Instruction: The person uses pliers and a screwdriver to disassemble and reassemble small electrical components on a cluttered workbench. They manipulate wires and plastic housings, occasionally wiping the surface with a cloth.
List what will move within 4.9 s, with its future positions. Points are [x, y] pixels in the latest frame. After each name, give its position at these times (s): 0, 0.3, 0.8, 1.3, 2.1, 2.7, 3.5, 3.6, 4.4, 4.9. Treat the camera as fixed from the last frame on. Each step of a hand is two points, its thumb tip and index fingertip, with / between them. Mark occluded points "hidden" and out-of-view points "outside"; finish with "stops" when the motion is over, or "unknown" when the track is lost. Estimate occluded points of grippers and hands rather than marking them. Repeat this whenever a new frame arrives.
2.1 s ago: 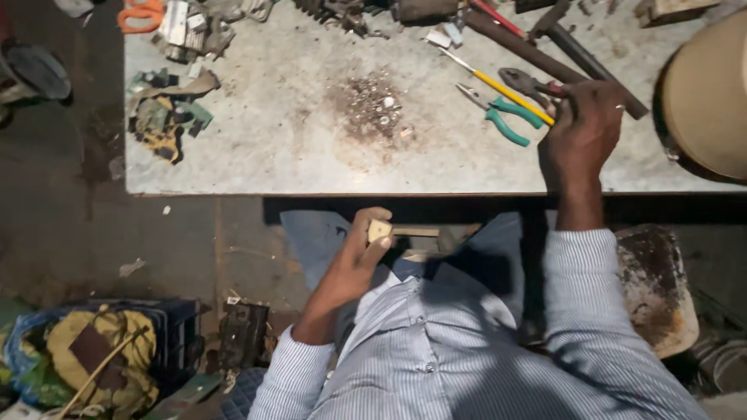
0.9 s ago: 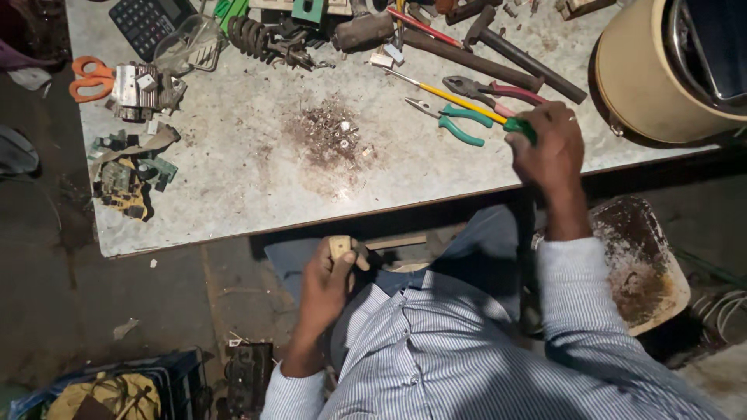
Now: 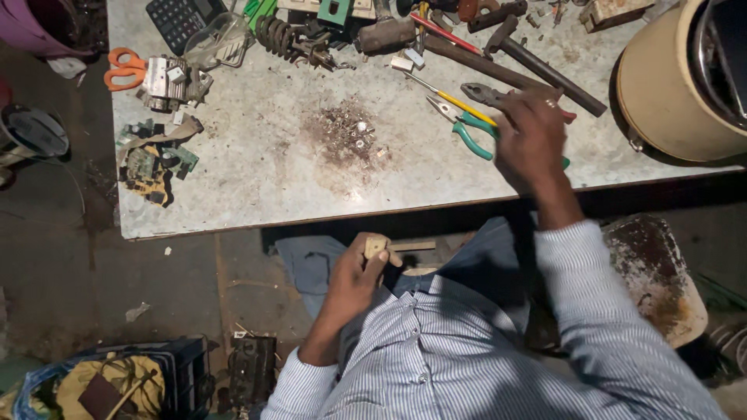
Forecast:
beige electrical plug with wire: [376, 247] [368, 248] [331, 183] [329, 174] [333, 168] [315, 168] [318, 170] [320, 172] [332, 171] [409, 209]
long yellow screwdriver shaft: [462, 106] [462, 106] [462, 106] [462, 106] [462, 106] [462, 106] [462, 106] [462, 106] [465, 81] [530, 132]
large green screwdriver handle: [561, 161] hidden hidden hidden hidden hidden hidden hidden hidden [454, 209]
thin red tool: [446, 34] [446, 34] [438, 4] outside [425, 0] outside outside outside [469, 3] [469, 3]
left hand: [383, 250]/[386, 247] [376, 253]/[379, 249] [338, 186]/[334, 178] [336, 173]/[329, 163] [339, 170]/[332, 159] [328, 169]/[310, 153] [331, 170]/[314, 155] [331, 170]/[314, 156] [335, 172]/[327, 159] [446, 240]/[428, 208]
right hand: [495, 118]/[497, 106] [453, 58]/[460, 44] [465, 43]/[468, 30] [432, 37]/[435, 31] [424, 40]/[446, 32] [461, 17]/[462, 34] [468, 12]/[465, 21] [466, 14]/[462, 16] [480, 95]/[486, 82] [533, 128]/[530, 130]

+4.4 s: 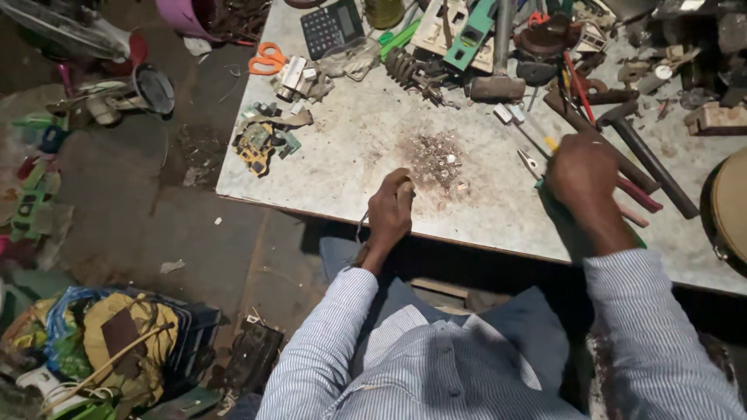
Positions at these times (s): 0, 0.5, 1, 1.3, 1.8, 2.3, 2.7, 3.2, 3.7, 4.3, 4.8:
beige electrical plug with wire: [406, 183] [477, 238] [416, 253] [378, 230] [387, 224] [384, 221] [397, 248] [397, 253] [394, 258] [422, 246] [387, 207]
long yellow screwdriver shaft: [551, 142] [630, 201] [659, 185] [552, 237] [539, 246] [536, 243] [541, 244] [508, 255] [485, 262] [499, 205] [476, 226]
large green screwdriver handle: hidden [507, 257] [436, 261] [397, 249] [404, 247] [402, 245] [413, 270] [412, 274] [413, 275] [437, 269] [498, 289]
left hand: [409, 185]/[406, 172] [507, 277]/[496, 242] [443, 271]/[433, 262] [412, 255]/[404, 245] [434, 253]/[408, 241] [430, 257]/[401, 238] [435, 285]/[409, 263] [430, 287]/[408, 265] [411, 280]/[403, 267] [447, 268]/[445, 250] [394, 218]/[390, 197]
right hand: [559, 159]/[569, 149] [629, 198]/[624, 200] [649, 185]/[625, 187] [514, 241]/[509, 227] [504, 254]/[497, 239] [503, 253]/[493, 235] [500, 276]/[478, 248] [468, 276]/[465, 260] [469, 274]/[467, 264] [443, 255]/[433, 238] [482, 282]/[480, 258]

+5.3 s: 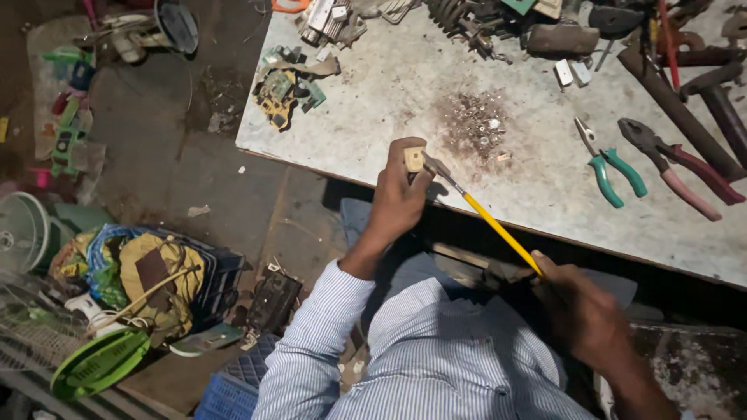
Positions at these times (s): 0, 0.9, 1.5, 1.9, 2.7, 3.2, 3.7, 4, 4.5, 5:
beige electrical plug with wire: [413, 159] [407, 167] [405, 168] [409, 177] [398, 176] [402, 176] [404, 182] [400, 179] stops
long yellow screwdriver shaft: [496, 226] [505, 226] [530, 228] [543, 226] [523, 216] [532, 214] [514, 212] [534, 209] [513, 216] [525, 212]
large green screwdriver handle: [553, 288] [587, 284] [612, 282] [639, 271] [626, 263] [644, 258] [650, 247] [655, 241] [646, 242] [638, 242]
left hand: [427, 169]/[420, 144] [416, 177]/[410, 150] [415, 181]/[406, 156] [418, 186]/[407, 166] [410, 183]/[404, 168] [411, 183]/[404, 164] [412, 186]/[405, 172] [410, 185]/[404, 170] [409, 187]/[403, 173] [406, 188]/[401, 176]
right hand: [548, 294]/[538, 257] [579, 300]/[557, 252] [608, 293]/[586, 250] [624, 277]/[599, 245] [632, 277]/[595, 232] [621, 264]/[603, 230] [598, 279]/[582, 243] [597, 272]/[582, 240] [590, 280]/[582, 251] [594, 273]/[566, 241]

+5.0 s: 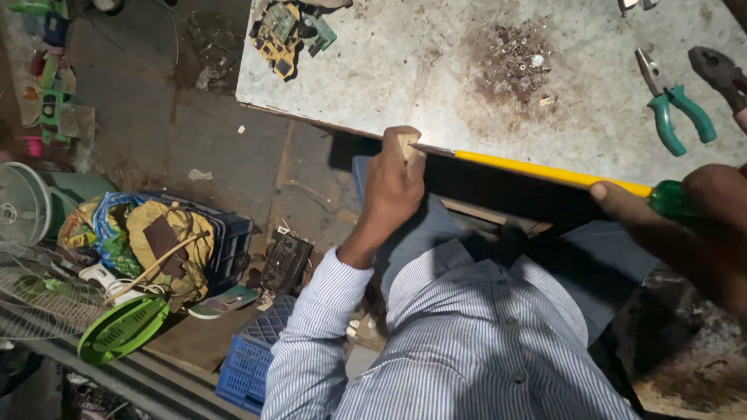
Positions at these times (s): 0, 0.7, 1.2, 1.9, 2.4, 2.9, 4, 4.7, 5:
beige electrical plug with wire: [407, 145] [451, 163] [505, 161] hidden hidden hidden [617, 61] [549, 180] [526, 193]
long yellow screwdriver shaft: [543, 171] outside outside outside stops
large green screwdriver handle: [677, 201] outside outside hidden hidden hidden outside stops
small green-handled screwdriver: hidden hidden hidden outside outside outside hidden [658, 375] [619, 391]
left hand: [417, 152]/[412, 139] [459, 179]/[461, 143] [504, 174]/[516, 131] [632, 9]/outside [552, 49]/[553, 36] [565, 20]/[575, 1] [626, 63]/[636, 29] [576, 207]/[592, 155] [548, 218]/[553, 178]
right hand: [625, 235]/[594, 202] [746, 163]/outside outside outside outside outside unknown

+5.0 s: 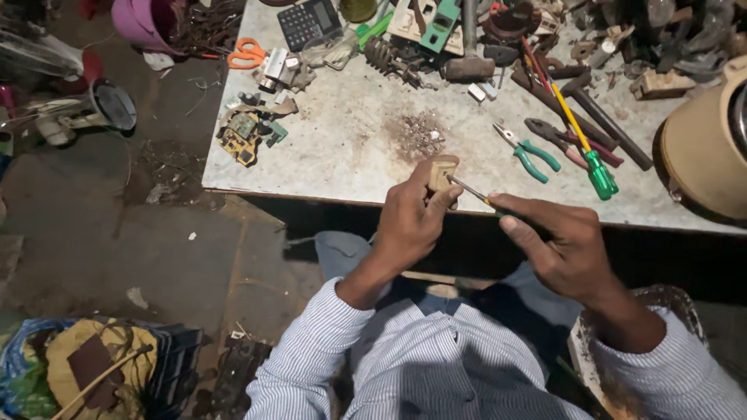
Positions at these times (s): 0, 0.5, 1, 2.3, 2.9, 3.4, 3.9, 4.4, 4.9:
beige electrical plug with wire: [441, 175] [450, 192] [446, 201] [434, 207] [430, 209] [425, 209] stops
small green-handled screwdriver: [495, 207] [515, 210] [510, 216] [476, 194] [475, 200] [473, 206] [467, 198] stops
left hand: [459, 187]/[455, 162] [461, 203]/[453, 180] [452, 213]/[445, 195] [446, 216]/[441, 203] [439, 215]/[434, 197] [434, 215]/[427, 196] stops
right hand: [509, 222]/[499, 198] [516, 227]/[502, 209] [500, 219]/[480, 214] [497, 219]/[497, 196] [488, 224]/[500, 202] [484, 233]/[495, 213] [486, 219]/[478, 196] [485, 218]/[470, 199] [479, 221]/[476, 188]

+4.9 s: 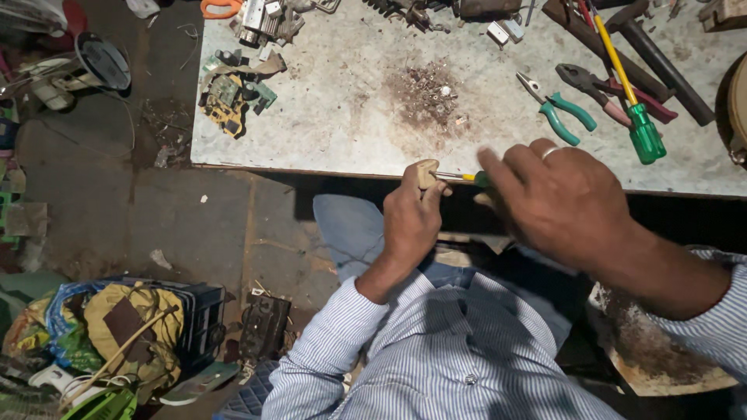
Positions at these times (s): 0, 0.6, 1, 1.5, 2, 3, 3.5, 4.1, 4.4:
beige electrical plug with wire: [427, 175] [421, 175] [416, 167] [429, 141] [431, 128] [430, 123] [427, 117] stops
small green-handled screwdriver: [477, 178] [476, 176] [480, 159] [478, 133] [471, 122] [495, 102] [509, 103] stops
left hand: [439, 181]/[433, 165] [435, 180]/[427, 167] [431, 171]/[422, 166] [441, 149]/[431, 136] [444, 136]/[437, 124] [436, 135]/[432, 109] [417, 120]/[434, 122] [406, 117]/[416, 105] [404, 119]/[416, 112]
right hand: [495, 197]/[494, 157] [491, 186]/[473, 162] [487, 174]/[476, 137] [488, 145]/[476, 128] [480, 132]/[479, 118] [496, 115]/[495, 96] [428, 139]/[434, 107] [432, 123]/[432, 113] [443, 126]/[442, 116]

